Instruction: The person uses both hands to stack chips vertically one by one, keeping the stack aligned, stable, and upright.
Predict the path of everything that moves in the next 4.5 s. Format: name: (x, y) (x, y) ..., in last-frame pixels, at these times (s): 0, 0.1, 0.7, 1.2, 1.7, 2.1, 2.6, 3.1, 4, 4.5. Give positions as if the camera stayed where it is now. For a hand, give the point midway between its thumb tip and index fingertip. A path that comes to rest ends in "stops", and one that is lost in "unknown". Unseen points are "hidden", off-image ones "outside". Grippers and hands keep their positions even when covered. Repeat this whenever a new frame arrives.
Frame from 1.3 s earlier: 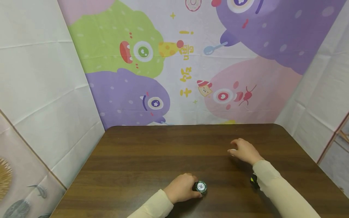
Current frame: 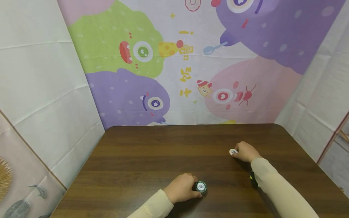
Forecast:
white poker chip: (233, 152) (233, 152) (230, 153) (224, 154) (216, 161) (211, 169) (207, 178) (204, 183) (201, 186) (201, 186)
right hand: (230, 153) (230, 153) (226, 153) (221, 152) (214, 159) (209, 167) (204, 175) (202, 180) (198, 183) (198, 183)

